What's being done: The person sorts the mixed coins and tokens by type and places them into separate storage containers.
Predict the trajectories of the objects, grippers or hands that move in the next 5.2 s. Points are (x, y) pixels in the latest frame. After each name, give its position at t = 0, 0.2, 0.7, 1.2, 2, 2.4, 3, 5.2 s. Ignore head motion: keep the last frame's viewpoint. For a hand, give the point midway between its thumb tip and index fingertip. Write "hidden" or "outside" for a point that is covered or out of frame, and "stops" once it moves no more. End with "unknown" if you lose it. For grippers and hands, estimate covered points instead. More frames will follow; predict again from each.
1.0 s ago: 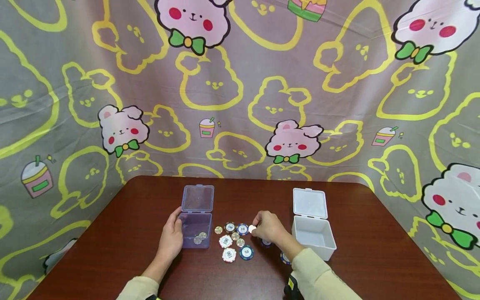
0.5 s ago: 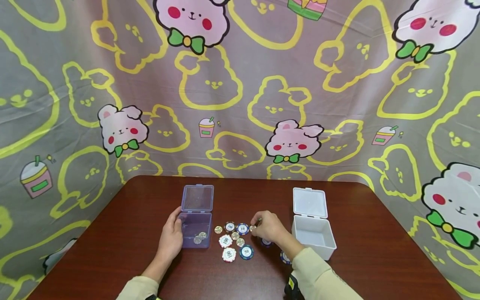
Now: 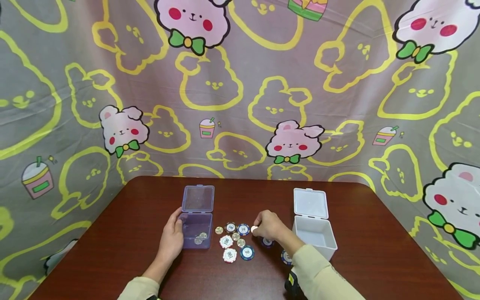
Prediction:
silver coin: (254, 229) (255, 229) (254, 229) (254, 229) (236, 228) (222, 227) (203, 224) (192, 232)
right hand: (255, 233) (255, 232) (255, 231) (256, 230) (238, 227) (225, 227) (206, 225) (241, 244)

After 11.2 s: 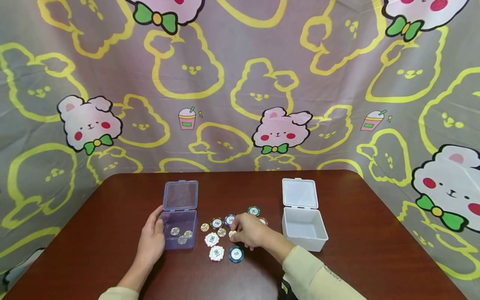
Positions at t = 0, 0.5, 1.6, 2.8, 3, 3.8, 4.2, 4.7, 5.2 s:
silver coin: (233, 234) (233, 235) (229, 234) (183, 221) (180, 220) (176, 234) stops
right hand: (232, 238) (232, 238) (227, 235) (181, 220) (179, 219) (201, 227) (218, 236) stops

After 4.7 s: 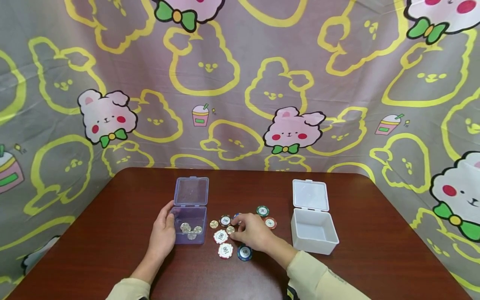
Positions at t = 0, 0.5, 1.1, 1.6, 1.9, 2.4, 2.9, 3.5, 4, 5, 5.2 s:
silver coin: (230, 230) (230, 229) (230, 230) (231, 229) (231, 229) (232, 231) (233, 232) (229, 233) (215, 226) (194, 216) (177, 234)
right hand: (231, 232) (231, 232) (230, 231) (231, 233) (230, 233) (231, 233) (231, 234) (226, 234) (212, 229) (193, 218) (194, 216)

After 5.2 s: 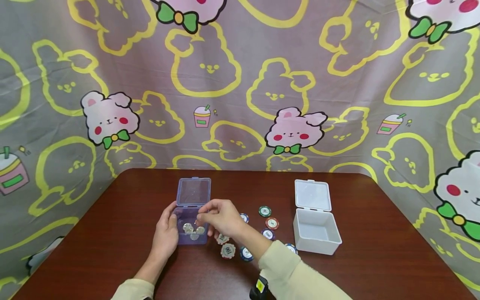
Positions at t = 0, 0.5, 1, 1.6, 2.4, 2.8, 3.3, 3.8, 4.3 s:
right hand: (196, 217) (208, 221) (214, 224) stops

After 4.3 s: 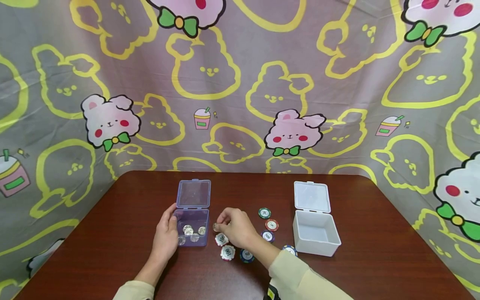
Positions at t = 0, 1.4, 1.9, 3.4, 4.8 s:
pale gold coin: (217, 227) (196, 221) (196, 236) stops
left hand: (173, 211) (173, 211) (173, 211) (174, 211) (230, 253)
right hand: (216, 227) (198, 223) (204, 227) (335, 206) (324, 210)

